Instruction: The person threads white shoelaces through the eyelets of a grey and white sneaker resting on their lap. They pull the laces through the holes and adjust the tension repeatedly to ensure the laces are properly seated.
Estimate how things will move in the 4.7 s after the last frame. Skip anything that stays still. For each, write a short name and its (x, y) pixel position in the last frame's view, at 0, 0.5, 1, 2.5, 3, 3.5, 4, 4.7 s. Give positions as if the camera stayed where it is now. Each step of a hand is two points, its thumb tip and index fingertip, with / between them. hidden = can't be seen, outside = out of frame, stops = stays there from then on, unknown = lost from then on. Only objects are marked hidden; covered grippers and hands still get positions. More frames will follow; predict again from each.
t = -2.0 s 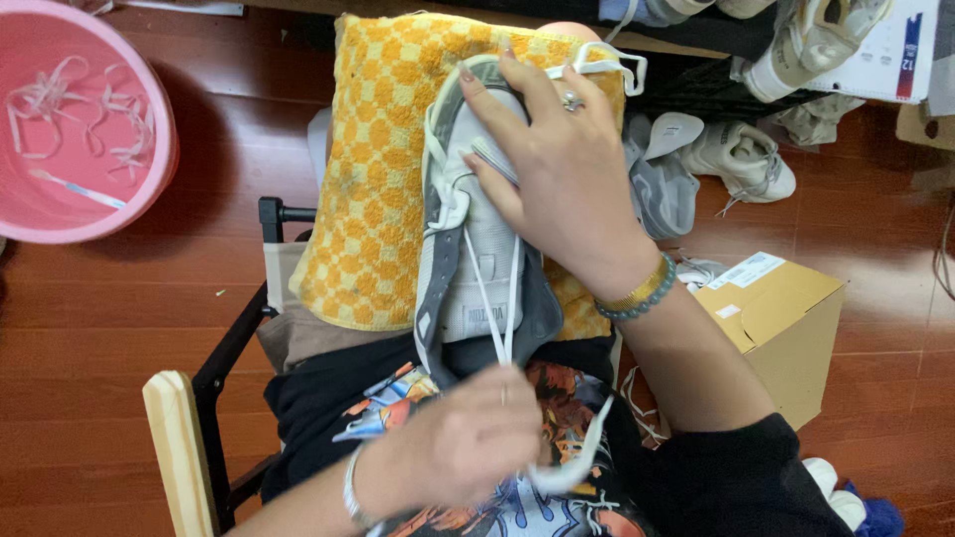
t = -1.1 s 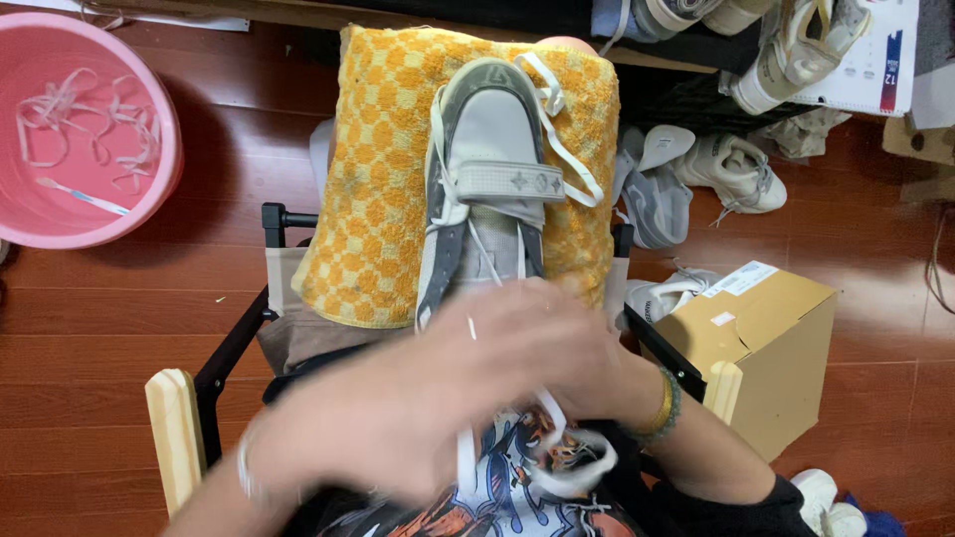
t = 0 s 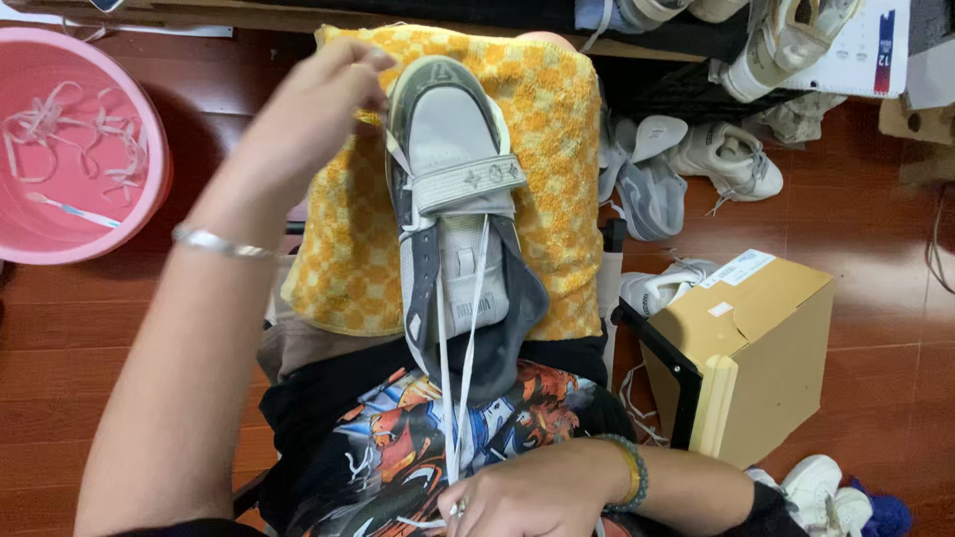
grey and white sneaker: (460, 227) (460, 227) (460, 227) (459, 231) (448, 245) (461, 245) (460, 221) (470, 236)
white shoelace: (455, 403) (447, 403) (454, 394) (508, 396) (505, 408) (515, 418) (475, 413) (482, 426)
left hand: (382, 65)/(397, 58) (415, 79)/(419, 73) (435, 142)/(482, 79) (491, 377)/(502, 371) (484, 413)/(501, 411) outside (424, 421)/(494, 358) (443, 291)/(496, 202)
right hand: outside/(524, 522) outside/(508, 536) outside/(500, 530) (503, 298)/(461, 256) (448, 270)/(389, 213) (473, 285)/(408, 203) (472, 370)/(465, 339) (470, 409)/(476, 418)

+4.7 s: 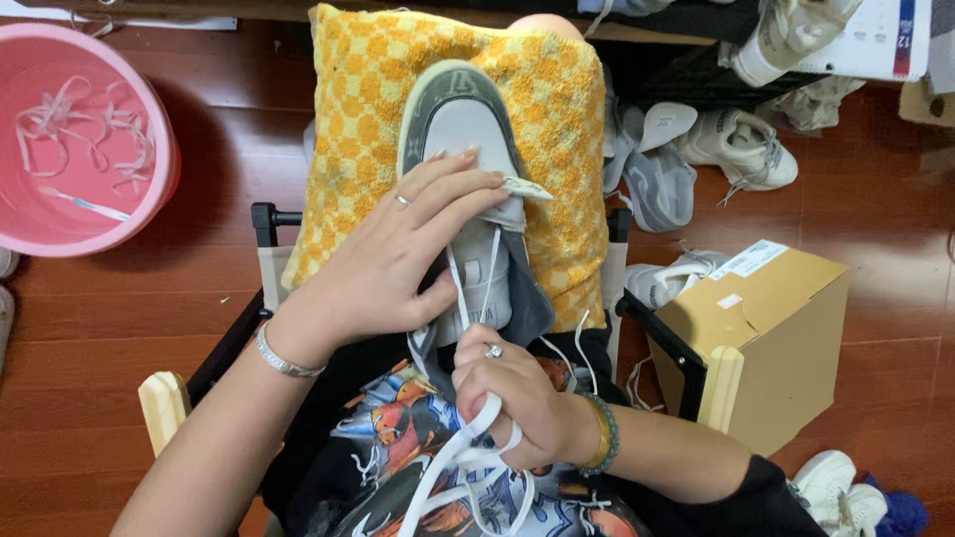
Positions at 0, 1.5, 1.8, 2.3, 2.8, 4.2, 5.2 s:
grey and white sneaker: (469, 224) (473, 215) (476, 219) (471, 201) (476, 203) (490, 204) (493, 203)
white shoelace: (480, 418) (494, 413) (494, 408) (489, 401) (494, 400) (490, 387) (495, 382)
left hand: (442, 280)/(496, 188) (465, 185)/(464, 181) (469, 200)/(470, 206) (467, 209)/(452, 180) (464, 189)/(454, 179) (487, 209)/(490, 181) (468, 189)/(477, 179)
right hand: (468, 400)/(474, 409) (514, 185)/(507, 160) (505, 207)/(504, 181) (517, 200)/(515, 185) (507, 186)/(511, 165) (532, 205)/(543, 181) (527, 215)/(536, 198)

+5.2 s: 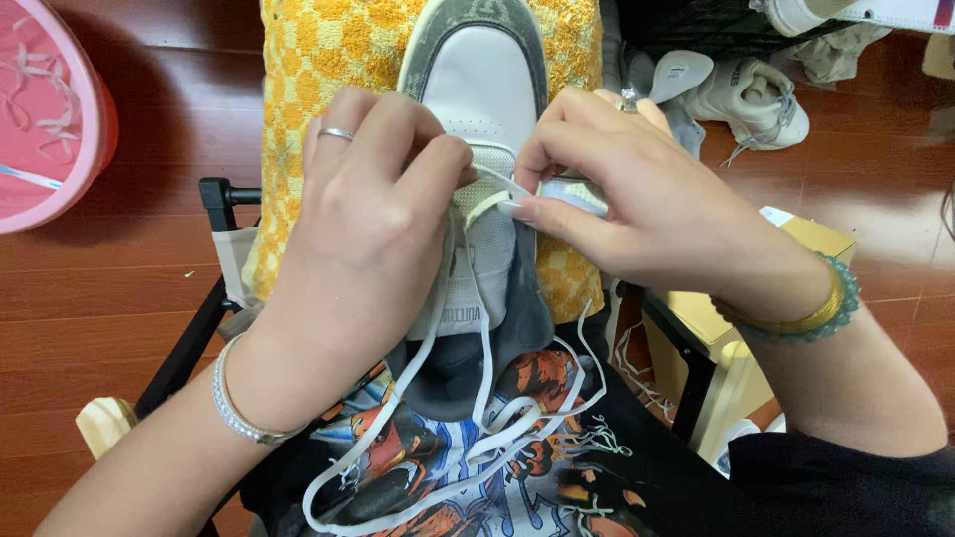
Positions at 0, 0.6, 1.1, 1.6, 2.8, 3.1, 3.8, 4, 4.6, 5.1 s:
grey and white sneaker: (480, 209) (464, 203) (450, 211) (449, 211) (461, 222) (456, 226) (445, 218) (444, 219) (442, 207) (451, 206)
white shoelace: (483, 418) (475, 416) (459, 417) (454, 417) (465, 410) (462, 417) (473, 408) (473, 405) (464, 405) (472, 404)
left hand: (450, 188)/(460, 179) (431, 236)/(402, 199) (423, 264)/(415, 214) (432, 289)/(433, 246) (444, 247)/(424, 226) (441, 281)/(432, 271) (443, 244)/(408, 258) (414, 231)/(397, 254) (413, 215)/(395, 237) (427, 230)/(405, 217)
right hand: (520, 217)/(531, 196) (480, 204)/(467, 177) (476, 194)/(441, 161) (443, 177)/(455, 171) (425, 166)/(442, 156) (423, 194)/(420, 170) (439, 209)/(414, 186) (432, 202)/(410, 180) (426, 159)/(447, 157) (426, 152)/(443, 148)

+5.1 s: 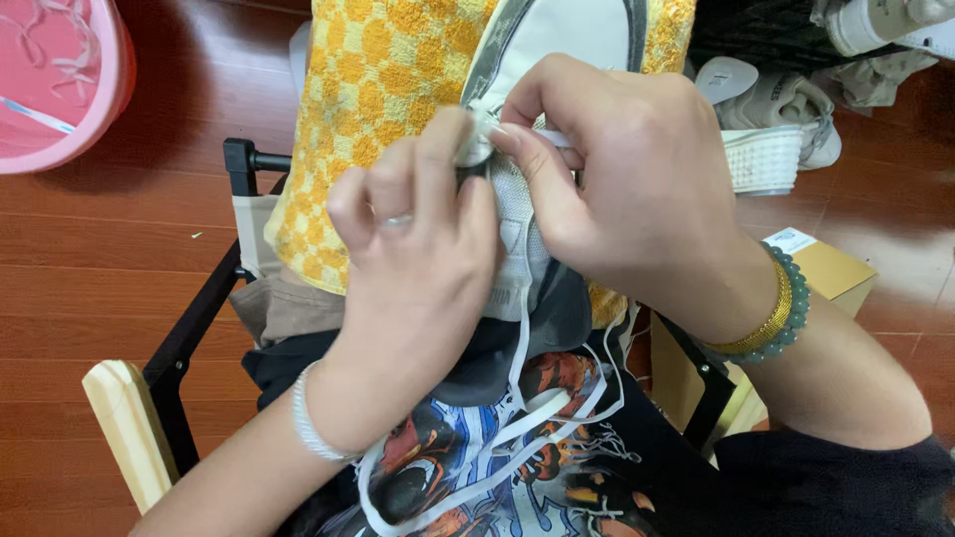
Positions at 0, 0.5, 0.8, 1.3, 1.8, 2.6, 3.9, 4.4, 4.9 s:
white shoelace: (519, 403) (550, 409) (553, 406) (543, 402) (548, 398) (548, 412) (565, 393) (565, 400) (540, 409)
left hand: (480, 216)/(460, 200) (485, 292)/(471, 281) (479, 203)/(459, 156) (477, 167)/(470, 142) (507, 192)/(504, 172) (522, 201)/(519, 124) (495, 198)/(520, 150) (470, 225)/(464, 202) (476, 256)/(458, 256)
right hand: (503, 134)/(523, 131) (480, 158)/(504, 142) (495, 148)/(517, 144) (506, 226)/(513, 201) (509, 222)/(530, 194) (537, 247)/(559, 268) (604, 256)/(606, 213) (549, 275)/(574, 244) (513, 281)/(527, 270)

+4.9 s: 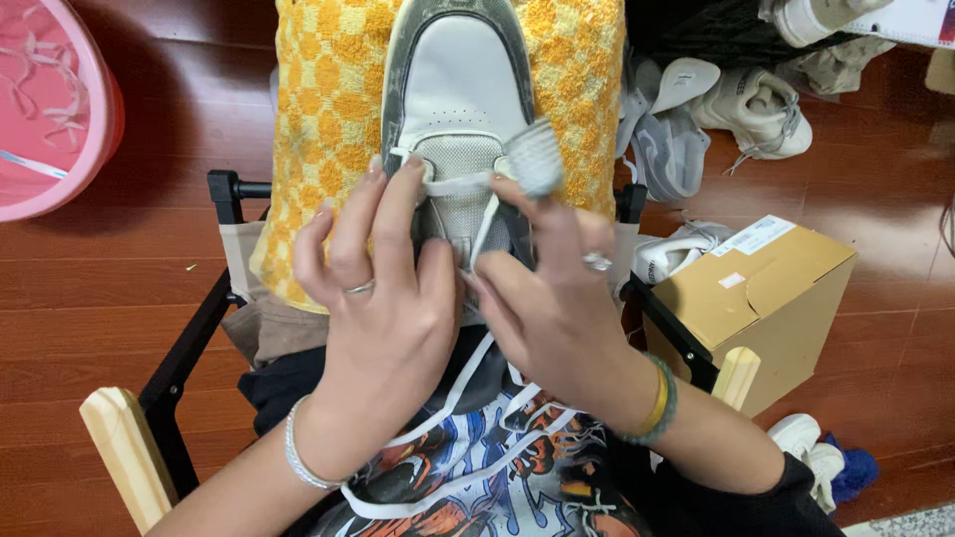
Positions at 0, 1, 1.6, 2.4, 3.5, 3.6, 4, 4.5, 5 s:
grey and white sneaker: (463, 197) (469, 203) (460, 201) (442, 218) (470, 228) (460, 218) (446, 215) stops
white shoelace: (510, 406) (463, 367) (461, 359) stops
left hand: (446, 264)/(428, 265) (480, 305)/(469, 297) (461, 304)/(450, 308) (390, 264)/(357, 207) (410, 210)/(424, 149) (404, 205)/(419, 145) (375, 203)/(394, 161) (389, 194)/(404, 143) (388, 192)/(377, 131)
right hand: (483, 286)/(494, 274) (486, 340)/(497, 324) (484, 358)/(503, 340) (474, 223)/(439, 136) (605, 174)/(599, 94) (628, 181)/(616, 113) (750, 205)/(728, 179) (552, 221)/(548, 205) (430, 181)/(488, 192)

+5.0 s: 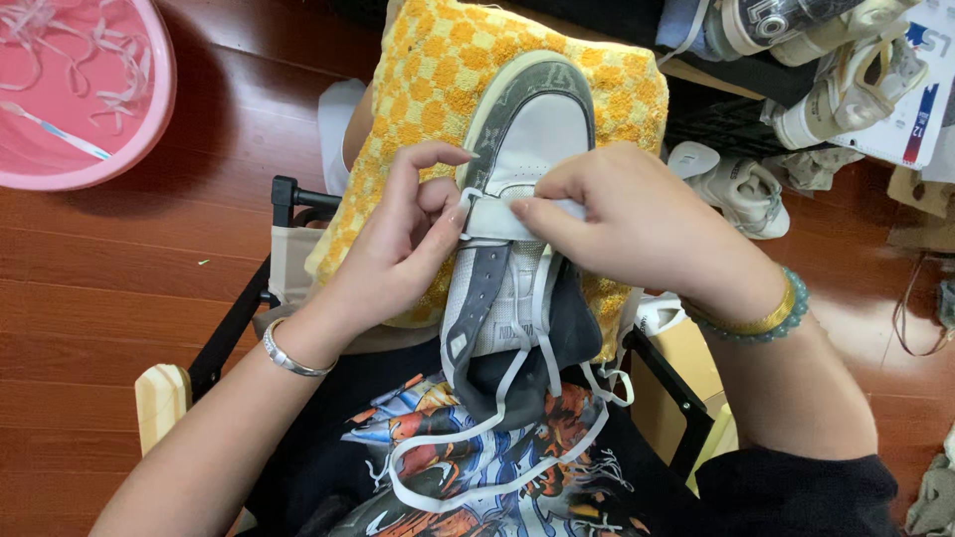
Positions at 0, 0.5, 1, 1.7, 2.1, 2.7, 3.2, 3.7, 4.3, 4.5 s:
white shoelace: (512, 376) (512, 376) (512, 376) (512, 376) (512, 376) (512, 376) (512, 376) (517, 377) (554, 401) (533, 404)
left hand: (464, 214)/(465, 159) (448, 218)/(458, 170) (459, 212)/(466, 227) (331, 158)/(338, 203) (458, 206)/(465, 219) (504, 238)/(524, 179) (500, 297)/(524, 261) (509, 360)/(527, 326) (502, 489)/(547, 429) (537, 464)/(551, 416)
right hand: (515, 210)/(556, 227) (491, 199)/(522, 220) (479, 202)/(513, 214) (465, 237)/(479, 195) (482, 253)/(488, 201) (588, 220)/(587, 195) (559, 270)/(594, 249) (548, 315)/(557, 296) (576, 497)/(588, 482) outside

